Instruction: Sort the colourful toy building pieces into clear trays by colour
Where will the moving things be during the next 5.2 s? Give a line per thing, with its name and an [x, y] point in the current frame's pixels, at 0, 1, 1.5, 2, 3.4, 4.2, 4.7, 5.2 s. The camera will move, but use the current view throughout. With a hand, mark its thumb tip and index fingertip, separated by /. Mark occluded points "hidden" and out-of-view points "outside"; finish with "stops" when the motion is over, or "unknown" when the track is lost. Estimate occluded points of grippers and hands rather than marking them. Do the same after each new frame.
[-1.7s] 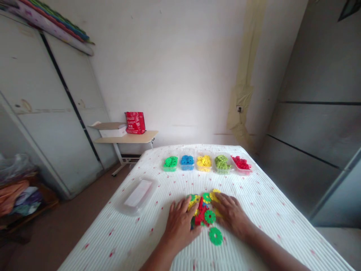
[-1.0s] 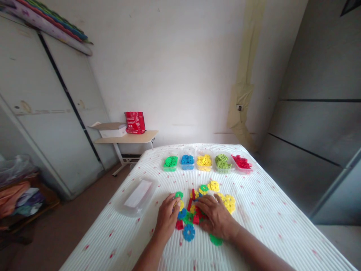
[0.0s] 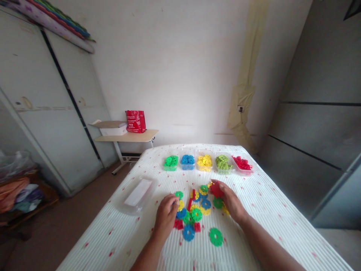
red gear disc: [217, 190] [205, 185] [245, 148] [252, 156] hidden hidden hidden hidden
left hand: [177, 202]/[179, 199] [175, 203]/[177, 200] [174, 203]/[177, 200] [175, 203]/[177, 201] [168, 202]/[173, 198] [170, 201]/[172, 198] stops
right hand: [222, 184]/[213, 180] [206, 188]/[202, 184] [242, 148]/[244, 149] [251, 158]/[251, 158] [191, 207]/[188, 210] [198, 230]/[197, 231] [251, 160]/[248, 160] [255, 160]/[253, 161]

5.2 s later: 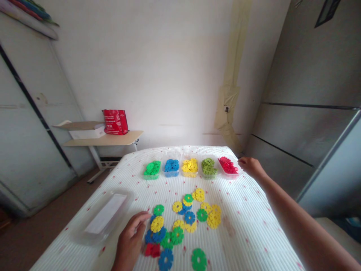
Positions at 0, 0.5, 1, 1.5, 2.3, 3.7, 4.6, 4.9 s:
small red block: [156, 251] [156, 251] [156, 251] [157, 249] [179, 224] hidden hidden hidden
small red block: [149, 249] [149, 249] [149, 249] [149, 249] [163, 238] [167, 241] hidden hidden
left hand: [147, 220]/[150, 217] [146, 221]/[150, 217] [144, 239]/[149, 235] [148, 255]/[158, 249] [164, 242]/[166, 236] [165, 238]/[161, 242] [150, 227]/[150, 227] [140, 230]/[143, 224]
right hand: [241, 163]/[238, 165] [235, 160]/[235, 164] [203, 210]/[202, 212] [183, 230]/[182, 233] [180, 227]/[180, 223] [165, 250]/[165, 241] [244, 167]/[243, 169] [250, 182]/[249, 184]

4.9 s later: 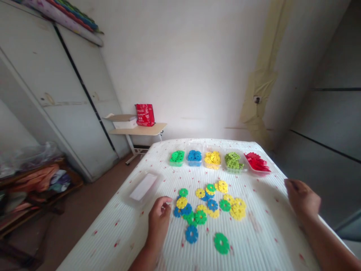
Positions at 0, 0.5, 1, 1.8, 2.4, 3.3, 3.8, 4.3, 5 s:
yellow gear disc: [222, 186] [222, 186] [222, 186] [228, 184] [227, 165] hidden hidden hidden hidden
yellow gear disc: [182, 202] [182, 202] [198, 206] stops
left hand: [170, 205]/[171, 201] [181, 210]/[183, 200] [185, 213]/[198, 202] [177, 190]/[184, 187] [177, 191]/[183, 187] [187, 192]/[187, 192] [186, 191]/[186, 191] [184, 189]/[185, 187] [186, 192]/[188, 188]
right hand: [285, 183]/[283, 184] [275, 185]/[274, 187] [256, 187]/[253, 188] [229, 182]/[227, 187] [225, 166]/[225, 169] [215, 184]/[210, 180] [217, 193]/[208, 185] [212, 189]/[209, 181] [212, 191]/[212, 192]

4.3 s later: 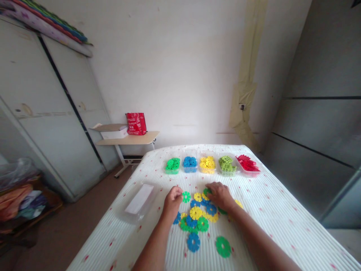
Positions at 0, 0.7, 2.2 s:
green gear disc: [186, 196] [187, 198] [173, 161]
left hand: [183, 196]/[183, 194] [185, 199]/[186, 195] [173, 161]/[170, 159]
right hand: [209, 194]/[206, 186] [210, 195]/[210, 196] [212, 188]/[212, 192]

